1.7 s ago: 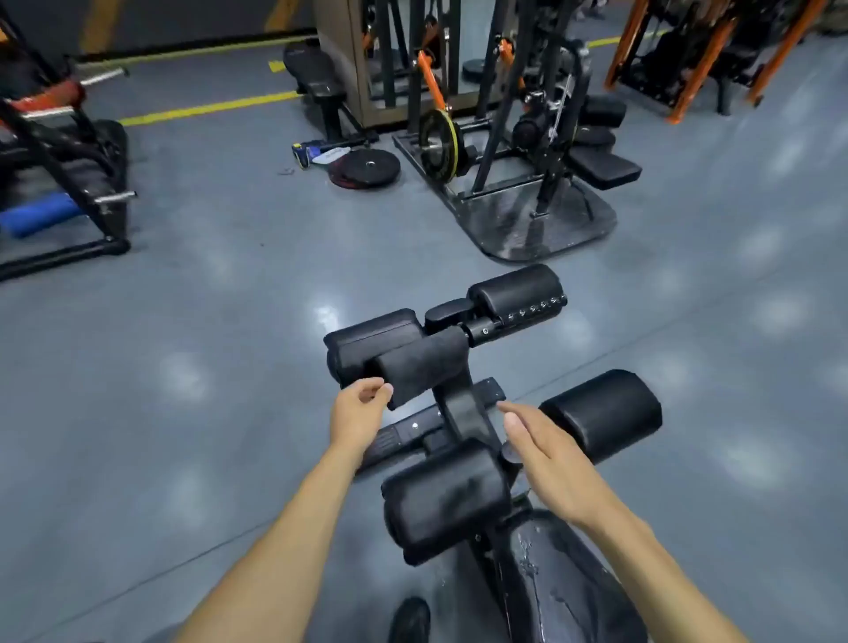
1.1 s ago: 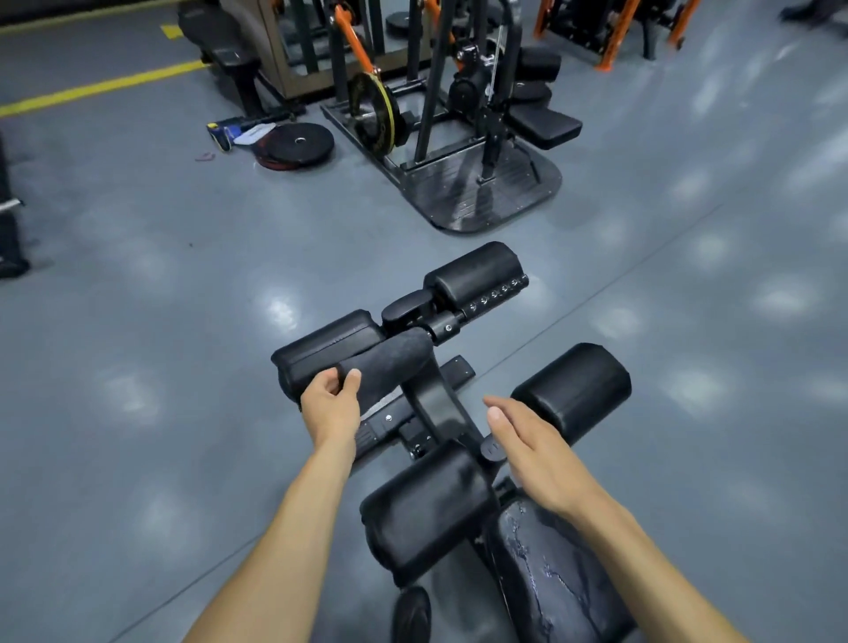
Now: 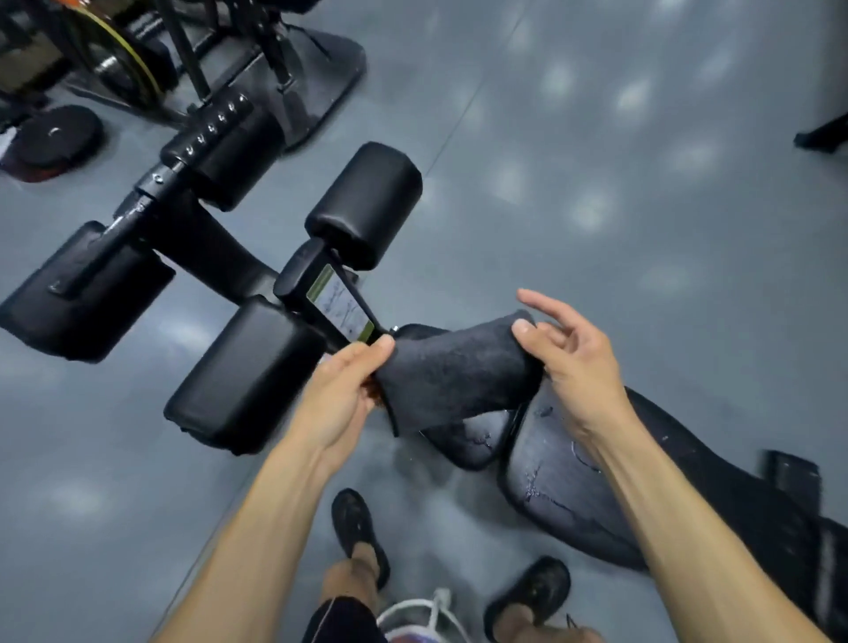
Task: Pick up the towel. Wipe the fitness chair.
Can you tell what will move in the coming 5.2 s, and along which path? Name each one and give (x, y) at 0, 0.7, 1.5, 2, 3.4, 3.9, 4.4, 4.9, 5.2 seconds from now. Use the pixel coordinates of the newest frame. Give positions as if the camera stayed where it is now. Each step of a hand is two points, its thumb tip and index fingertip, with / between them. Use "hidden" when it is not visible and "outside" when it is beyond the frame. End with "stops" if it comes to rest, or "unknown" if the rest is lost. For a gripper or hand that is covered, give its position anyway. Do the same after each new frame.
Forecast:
dark gray and yellow towel: (457, 374) (449, 369) (428, 439) (428, 543) (469, 452) (465, 449) (453, 494) (461, 483) (454, 459)
left hand: (391, 342)/(391, 354) (426, 368)/(424, 345) (400, 436)/(396, 418) (408, 534)/(409, 516) (402, 393)/(402, 396) (399, 400)/(399, 395) (427, 476)/(441, 446) (454, 471)/(460, 457) (451, 452)/(455, 428)
right hand: (513, 328)/(511, 301) (488, 361)/(494, 342) (458, 453)/(457, 436) (440, 574)/(438, 537) (432, 463)/(465, 434) (441, 477)/(466, 428) (445, 493)/(439, 482) (467, 472)/(471, 468) (466, 443)/(471, 432)

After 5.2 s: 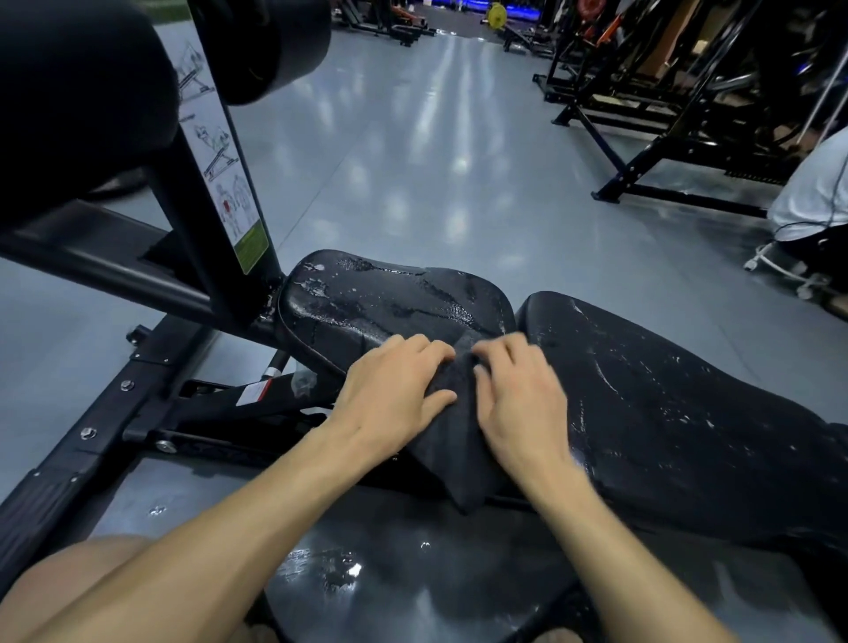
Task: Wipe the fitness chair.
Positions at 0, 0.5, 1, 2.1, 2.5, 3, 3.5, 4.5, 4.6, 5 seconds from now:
dark gray and yellow towel: (461, 418) (452, 367) (473, 393) (435, 395) (356, 354) (327, 309) (343, 284) (323, 266) (302, 275) (355, 263)
left hand: (460, 388)/(454, 346) (295, 293)/(304, 282) (276, 289)/(279, 277) (257, 272)/(274, 279) (245, 272)/(266, 278) (230, 254)/(263, 274) (217, 249)/(255, 271) (196, 231)/(237, 237) (190, 233)/(232, 239) (220, 241)/(260, 250)
right hand: (477, 372)/(479, 353) (375, 387)/(425, 316) (415, 428)/(448, 357) (414, 431)/(394, 375) (328, 387)/(336, 313) (265, 323)/(289, 265) (297, 268)/(312, 243) (282, 236)/(303, 248) (259, 267)/(283, 277) (333, 226)/(341, 235)

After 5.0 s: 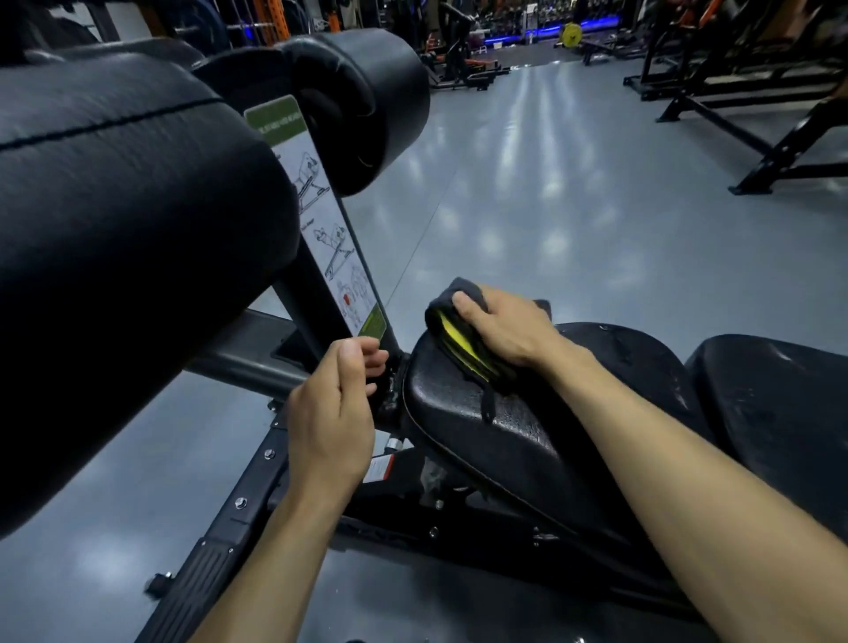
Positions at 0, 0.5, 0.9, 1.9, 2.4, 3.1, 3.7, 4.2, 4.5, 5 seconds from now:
dark gray and yellow towel: (477, 334) (584, 371) (545, 412) (462, 389) (625, 356) (674, 430) (633, 387) (438, 332) (434, 333) (390, 435)
left hand: (343, 343)/(382, 344) (419, 344)/(433, 366) (414, 333)/(428, 364) (391, 328)/(396, 309) (462, 383)/(458, 350) (470, 379)/(457, 338) (441, 375)/(446, 335) (291, 382)/(316, 357) (289, 374)/(316, 355) (284, 376)/(309, 357)
right hand: (451, 299)/(458, 303) (556, 334)/(548, 318) (515, 390)/(498, 350) (429, 371)/(421, 330) (596, 325)/(597, 312) (656, 416)/(640, 370) (599, 363)/(596, 328) (402, 311)/(404, 313) (390, 314)/(405, 327) (346, 497)/(385, 474)

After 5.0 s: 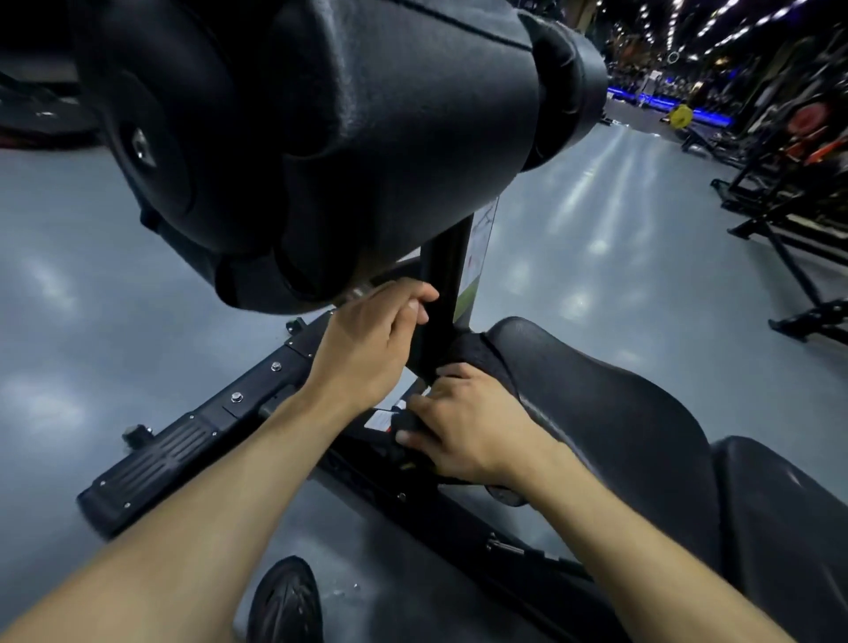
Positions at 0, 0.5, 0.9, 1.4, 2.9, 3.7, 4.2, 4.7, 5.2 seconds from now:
dark gray and yellow towel: (457, 391) (499, 325) (495, 339) (477, 403) (470, 375) (720, 562) (595, 384) (545, 347) (598, 379)
left hand: (405, 300)/(429, 294) (363, 298)/(386, 298) (369, 300)/(391, 302) (385, 294)/(411, 295) (407, 302)/(429, 305) (463, 339)/(487, 348) (442, 331)/(469, 340) (467, 312)/(492, 316) (504, 329)/(527, 333)
right hand: (403, 425)/(436, 422) (482, 288)/(489, 302) (466, 317)/(484, 328) (449, 387)/(460, 398) (442, 364)/(464, 382) (749, 511)/(710, 463) (562, 356)/(577, 327) (513, 333)/(511, 307) (579, 360)/(562, 336)

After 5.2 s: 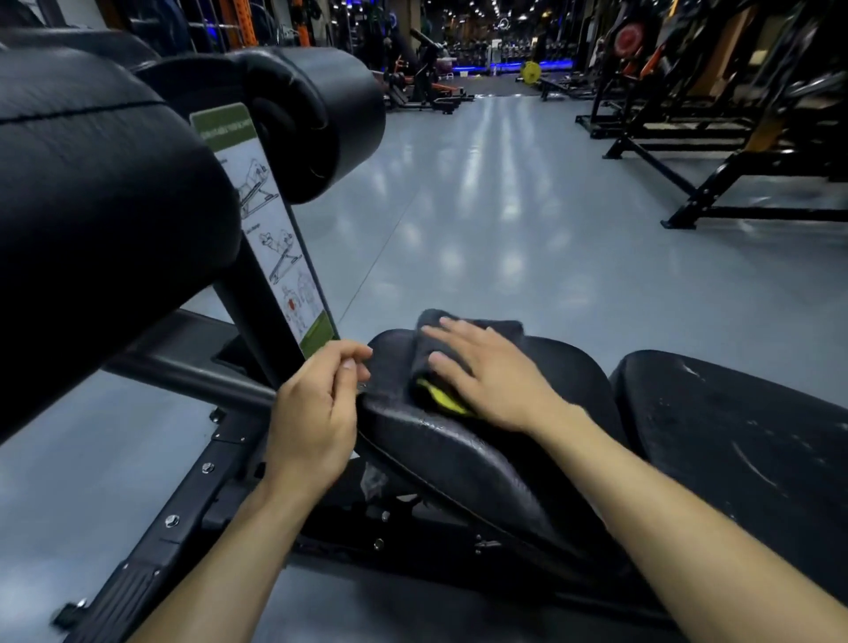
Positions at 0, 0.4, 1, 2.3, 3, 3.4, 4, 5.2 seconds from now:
dark gray and yellow towel: (466, 365) (546, 449) (574, 504) outside outside outside outside (800, 618)
left hand: (345, 361)/(369, 355) (383, 363)/(408, 361) (453, 372)/(475, 368) (636, 532)/(663, 535) (670, 518)/(647, 493) (677, 505)/(641, 489) (675, 502)/(642, 485) (670, 488)/(642, 484)
right hand: (436, 357)/(426, 336) (520, 459)/(497, 409) (525, 551)/(523, 458) outside outside outside outside (739, 603)/(722, 502)

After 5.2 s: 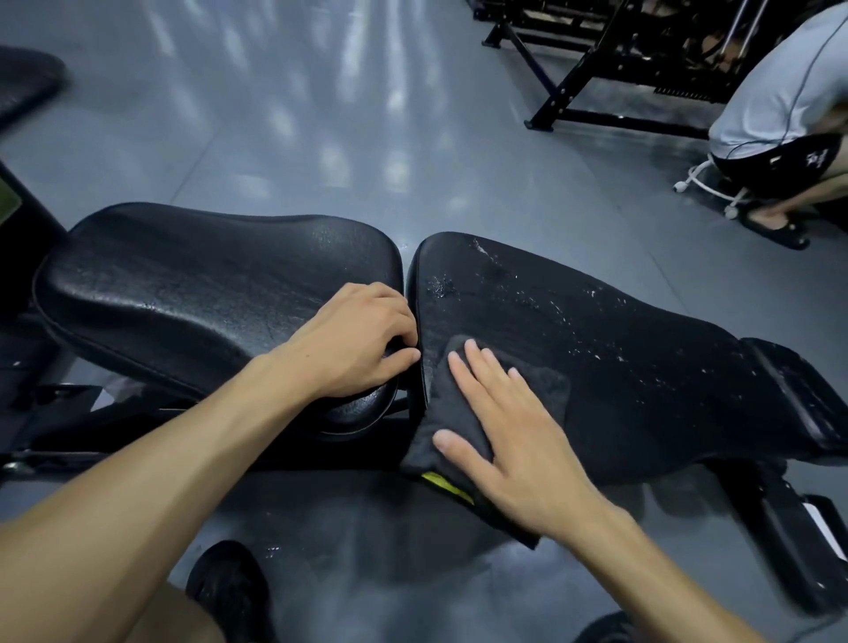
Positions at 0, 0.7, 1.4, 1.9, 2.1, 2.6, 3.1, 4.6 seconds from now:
dark gray and yellow towel: (488, 435) (487, 369) (503, 393) (495, 391) (484, 361) (461, 286) (478, 267) (511, 263)
right hand: (443, 432)/(455, 355) (449, 356)/(438, 304) (470, 405)/(446, 346) (458, 405)/(445, 338) (448, 360)/(432, 306) (433, 275)/(424, 242) (451, 244)/(451, 219) (486, 251)/(485, 228)

